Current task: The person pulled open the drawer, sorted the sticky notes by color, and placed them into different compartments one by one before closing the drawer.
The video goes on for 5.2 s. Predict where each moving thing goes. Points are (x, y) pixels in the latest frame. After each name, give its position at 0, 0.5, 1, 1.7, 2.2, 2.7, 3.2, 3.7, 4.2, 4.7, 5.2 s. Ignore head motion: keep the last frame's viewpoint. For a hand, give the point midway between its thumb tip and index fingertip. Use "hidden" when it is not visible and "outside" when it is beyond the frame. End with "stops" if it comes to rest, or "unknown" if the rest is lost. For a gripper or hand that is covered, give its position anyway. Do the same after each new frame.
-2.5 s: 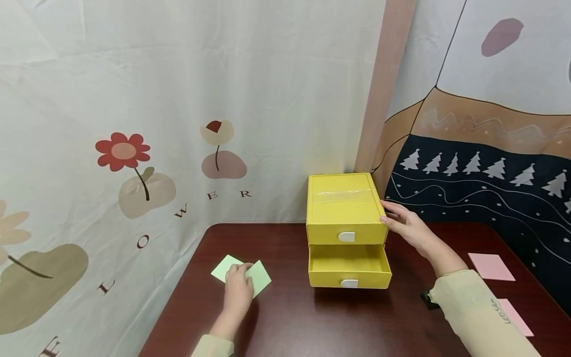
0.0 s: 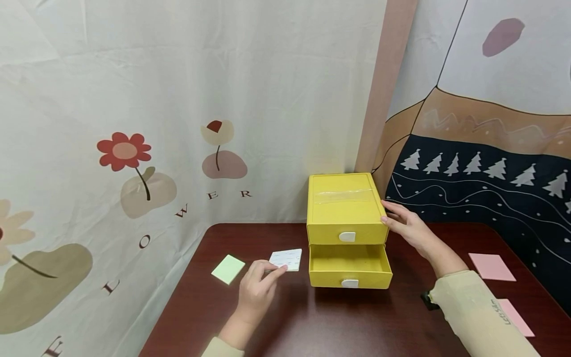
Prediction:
green sticky note pad with white backing: (285, 260) (296, 263) (310, 263) (329, 263) (339, 261) (347, 259) (350, 255) (351, 256) stops
left hand: (271, 271) (283, 271) (298, 271) (318, 269) (329, 265) (335, 259) (334, 254) (339, 257) (337, 257) (331, 258) (331, 259)

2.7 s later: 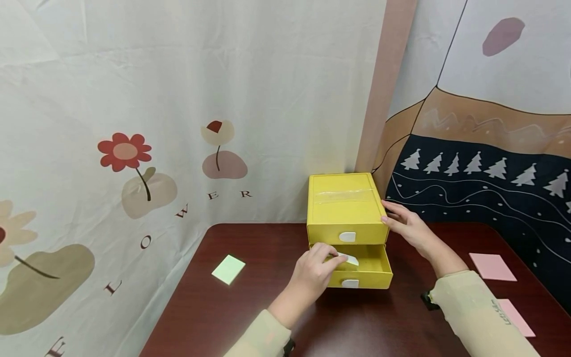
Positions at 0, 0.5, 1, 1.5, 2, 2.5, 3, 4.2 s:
left hand: (335, 259) (334, 254) (339, 257) (337, 257) (331, 258) (331, 259) (332, 257) (322, 259)

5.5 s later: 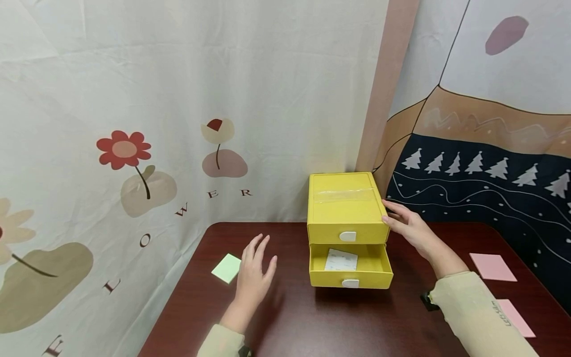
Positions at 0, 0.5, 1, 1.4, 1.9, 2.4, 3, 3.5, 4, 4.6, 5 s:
green sticky note pad: (227, 268) (227, 268) (227, 268) (231, 266) (230, 266) (230, 265) (231, 264) (235, 264) (240, 263) (243, 258) (251, 254)
left hand: (264, 247) (250, 249) (235, 255) (223, 259) (216, 264) (219, 268) (220, 266) (222, 260) (223, 261) (230, 262) (236, 259)

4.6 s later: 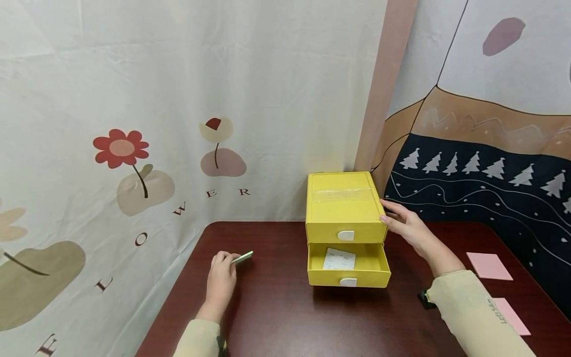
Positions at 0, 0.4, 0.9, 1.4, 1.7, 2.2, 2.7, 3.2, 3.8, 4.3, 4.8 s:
green sticky note pad: (242, 258) (250, 254) (257, 252) (266, 250) (273, 251) (283, 252) (290, 256) (300, 258) (318, 259) (331, 259) (335, 256)
left hand: (228, 262) (234, 259) (243, 257) (253, 257) (260, 258) (269, 260) (277, 263) (287, 267) (304, 268) (317, 266) (323, 259)

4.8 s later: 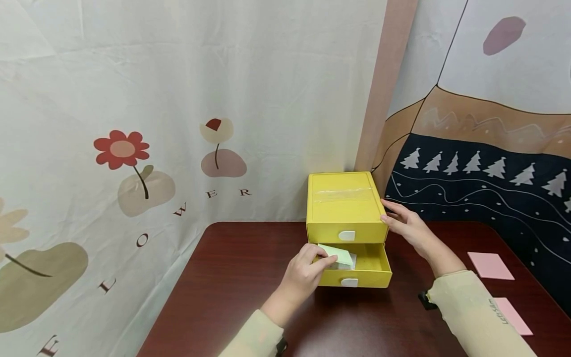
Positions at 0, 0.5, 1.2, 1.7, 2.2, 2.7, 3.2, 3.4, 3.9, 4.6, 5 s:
green sticky note pad: (335, 256) (345, 255) (352, 254) (356, 257) (355, 257) (352, 259) (349, 252) stops
left hand: (324, 259) (327, 256) (336, 253) (339, 254) (338, 258) (340, 258) (329, 267) (324, 270) (319, 273) (318, 269) (318, 265)

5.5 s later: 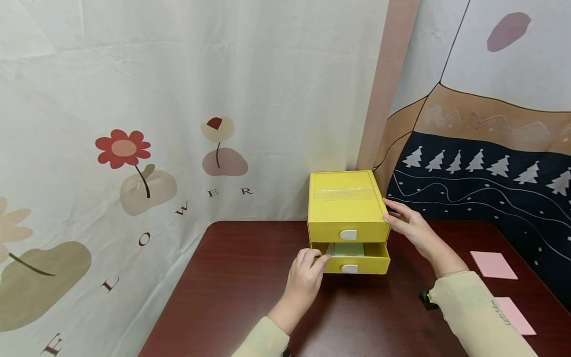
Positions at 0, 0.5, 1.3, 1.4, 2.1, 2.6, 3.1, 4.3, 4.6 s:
left hand: (321, 259) (319, 255) (323, 267) (323, 267) (323, 264) (323, 261) (328, 267) (307, 203) (311, 204)
right hand: (377, 206) (377, 206) (377, 206) (377, 206) (377, 206) (377, 206) (377, 206) (380, 247) (361, 270)

